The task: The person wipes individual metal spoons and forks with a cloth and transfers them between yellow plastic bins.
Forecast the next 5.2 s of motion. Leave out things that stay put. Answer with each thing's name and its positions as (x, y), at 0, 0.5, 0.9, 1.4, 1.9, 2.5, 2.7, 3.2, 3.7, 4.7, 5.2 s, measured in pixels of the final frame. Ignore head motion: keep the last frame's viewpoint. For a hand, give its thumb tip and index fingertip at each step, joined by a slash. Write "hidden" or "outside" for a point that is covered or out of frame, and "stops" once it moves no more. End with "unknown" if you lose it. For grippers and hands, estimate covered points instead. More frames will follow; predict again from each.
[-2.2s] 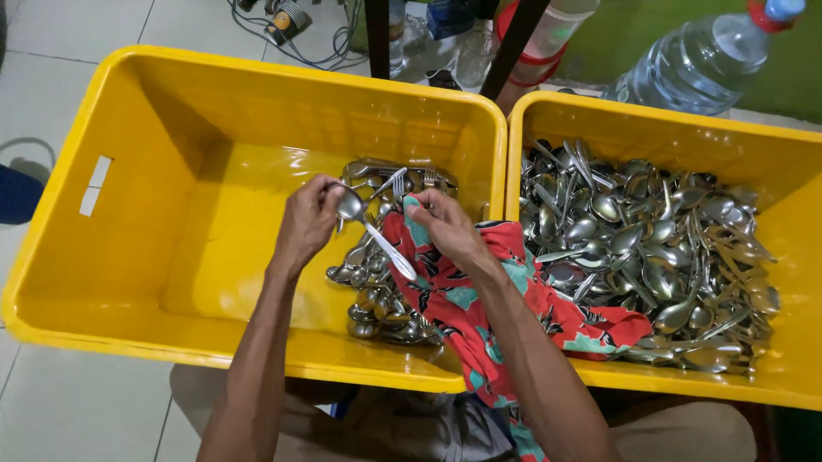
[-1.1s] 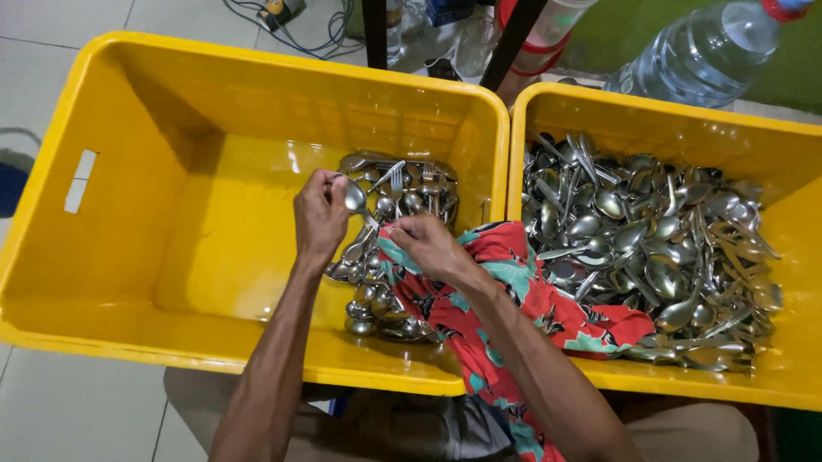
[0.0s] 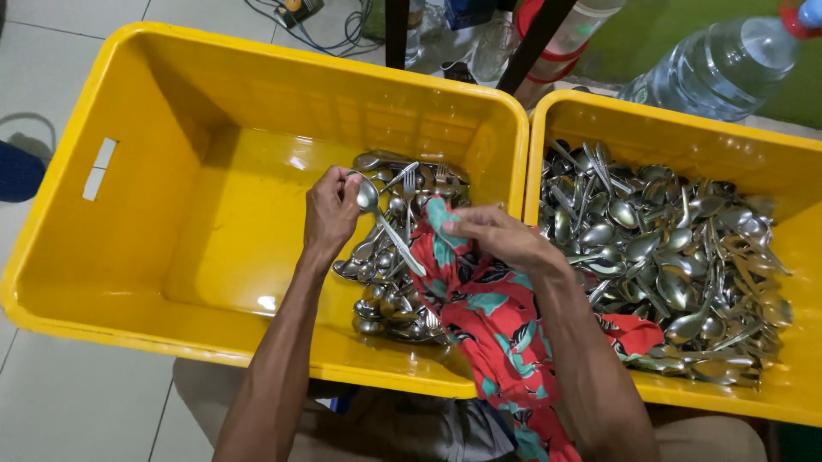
red and teal patterned cloth: (495, 314) (485, 316) (509, 291) (513, 294) (525, 297) (521, 296) (515, 293) (515, 293) (516, 295) (531, 306) (521, 298)
metal spoon: (385, 226) (402, 234) (380, 210) (372, 206) (449, 151) (438, 151) (398, 171) (390, 183) (347, 181) (408, 219) (400, 218)
left hand: (355, 175)/(358, 182) (378, 184)/(379, 189) (365, 180)/(365, 185) (356, 177)/(357, 186) (436, 253)/(435, 257) (398, 235)/(393, 215) (390, 198)/(406, 199) (393, 201)/(411, 196) (348, 185)/(362, 177) (397, 225)/(404, 242) (393, 226)/(400, 245)
right hand: (448, 225)/(452, 242) (428, 212)/(419, 211) (397, 235)/(407, 259) (392, 232)/(396, 258) (454, 183)/(444, 199) (424, 203)/(426, 199) (405, 224)/(402, 211) (396, 239)/(403, 218) (393, 238)/(396, 238) (422, 201)/(428, 196) (413, 209)/(417, 209)

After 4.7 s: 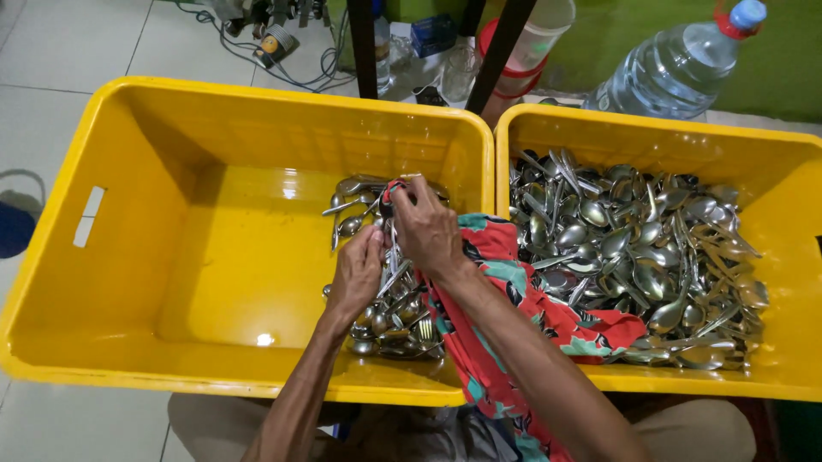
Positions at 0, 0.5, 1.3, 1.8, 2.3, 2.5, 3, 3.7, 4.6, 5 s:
red and teal patterned cloth: (507, 295) (501, 290) (512, 290) (505, 289) (508, 282) (507, 285) (502, 292) (460, 307) (519, 303) (471, 280)
metal spoon: (385, 225) (379, 225) (373, 216) (383, 219) (376, 217) (375, 218) (382, 209) (407, 186) (406, 274) (405, 317)
left hand: (376, 231)/(386, 247) (373, 232)/(382, 251) (370, 228)/(374, 240) (378, 230)/(376, 236) (371, 231)/(369, 226) (371, 234)/(367, 237) (369, 233)/(373, 238) (395, 228)/(378, 234) (389, 252)/(407, 244) (378, 240)/(395, 231)
right hand: (396, 206)/(401, 200) (389, 215)/(394, 215) (386, 213)/(380, 197) (402, 195)/(394, 182) (392, 210)/(387, 199) (393, 201)/(390, 189) (427, 178)/(427, 182) (413, 209)/(418, 175) (428, 250)/(421, 243) (423, 361)/(416, 340)

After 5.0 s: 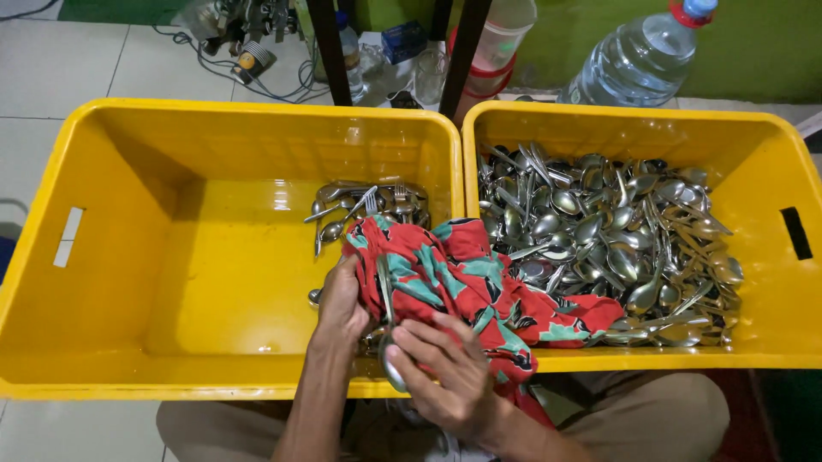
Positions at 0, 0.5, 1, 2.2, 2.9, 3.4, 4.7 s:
red and teal patterned cloth: (456, 282) (474, 329) (452, 307) (451, 308) (436, 304) (435, 302) (492, 296)
metal spoon: (389, 321) (432, 243) (478, 233) hidden hidden hidden hidden
metal spoon: hidden hidden hidden hidden hidden (356, 237) (378, 249)
left hand: (364, 247)/(380, 237) (410, 269)/(409, 287) (359, 262)/(370, 254) (363, 249)/(384, 243) (377, 256)/(389, 255) (361, 240)/(368, 250) (378, 269)/(378, 251)
right hand: (402, 361)/(394, 341) (428, 230)/(434, 223) (487, 182)/(480, 193) (443, 250)/(461, 255) (457, 251)/(448, 211) (441, 259)/(428, 240) (398, 221)/(407, 207)

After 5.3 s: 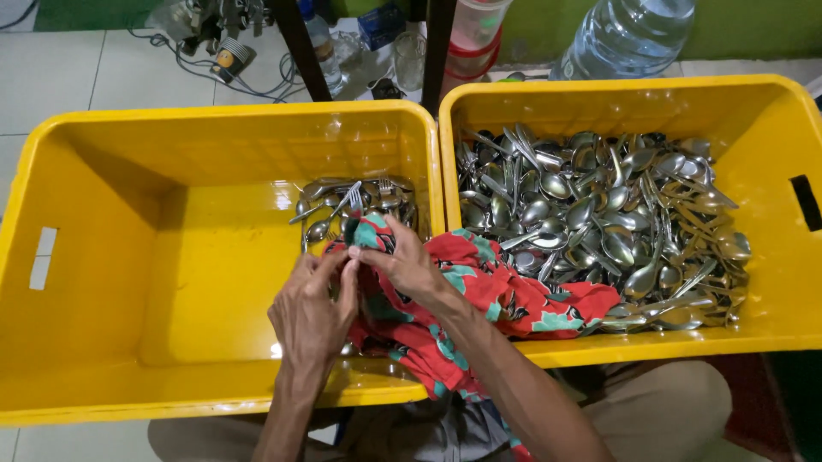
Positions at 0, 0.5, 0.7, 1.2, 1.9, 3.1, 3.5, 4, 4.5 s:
red and teal patterned cloth: (462, 295) (466, 292) (463, 291) (430, 307) (439, 297) (441, 314) stops
metal spoon: (352, 235) (301, 255) (224, 212) (619, 230) hidden hidden hidden hidden hidden
tarnished metal spoon: hidden hidden hidden hidden hidden (334, 243) (319, 235) (370, 249) (362, 259)
left hand: (352, 263)/(345, 249) (270, 228)/(280, 241) (182, 202)/(202, 216) (348, 242)/(356, 230) (326, 234)/(324, 234) (328, 237)/(332, 232) (330, 243)/(328, 238) (353, 272)/(359, 251) (369, 250)/(367, 257)
right hand: (354, 249)/(360, 230) (333, 270)/(351, 252) (337, 260)/(352, 253) (385, 212)/(361, 211) (437, 190)/(434, 180) (405, 194)/(391, 190) (374, 203)/(380, 211) (368, 211)/(368, 204) (358, 222)/(361, 211)

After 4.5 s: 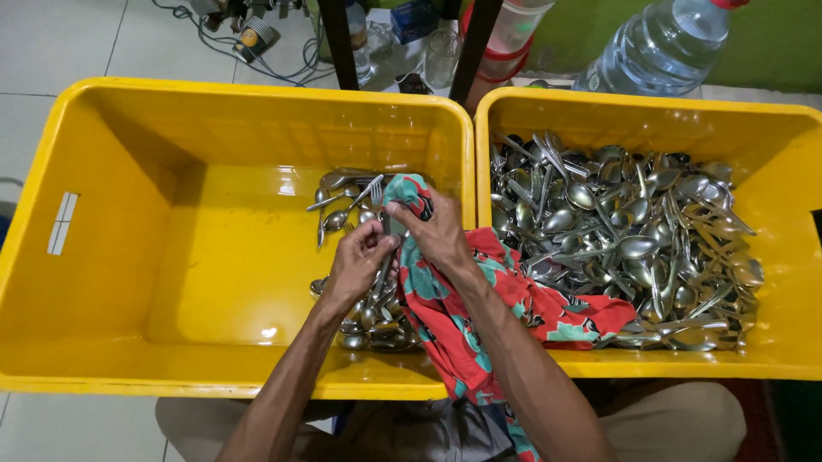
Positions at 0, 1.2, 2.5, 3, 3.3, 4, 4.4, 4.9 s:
red and teal patterned cloth: (460, 308) (483, 299) (487, 302) (491, 296) (491, 297) (488, 298) (456, 302) (484, 299)
tarnished metal spoon: (389, 246) (396, 230) (386, 234) (391, 231) (383, 239) (383, 240) (366, 237) (368, 256)
left hand: (397, 239)/(393, 245) (373, 253)/(385, 247) (385, 245)/(385, 257) (382, 243)/(391, 253) (381, 241)/(391, 239) (380, 247)/(392, 242) (367, 250)/(379, 228) (358, 235)/(376, 224)
right hand: (391, 209)/(394, 199) (406, 195)/(427, 197) (387, 216)/(405, 214) (394, 209)/(413, 208) (385, 217)/(391, 215) (389, 212)/(392, 212) (402, 195)/(407, 208) (379, 236)/(377, 213)

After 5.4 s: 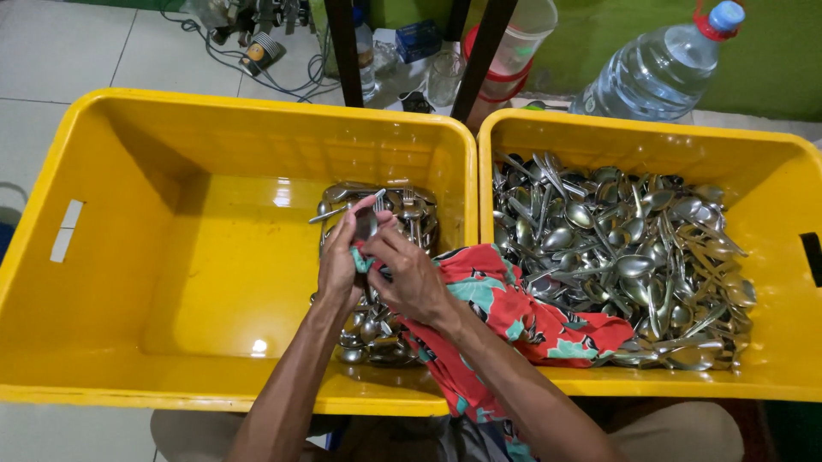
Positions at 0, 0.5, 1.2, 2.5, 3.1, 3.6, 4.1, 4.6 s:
tarnished metal spoon: (367, 228) (378, 276) (373, 274) (369, 228) (353, 238) (336, 239) (357, 239) (366, 275)
left hand: (345, 211)/(369, 196) (362, 228)/(379, 221) (356, 222)/(385, 219) (348, 215)/(388, 205) (333, 213)/(361, 208) (321, 205)/(348, 206) (330, 205)/(361, 209) (350, 224)/(383, 225)
right hand: (377, 265)/(367, 246) (383, 254)/(375, 243) (376, 243)/(370, 228) (365, 260)/(373, 245) (359, 272)/(363, 266) (359, 285)/(360, 272) (362, 276)/(363, 262) (380, 244)/(383, 236)

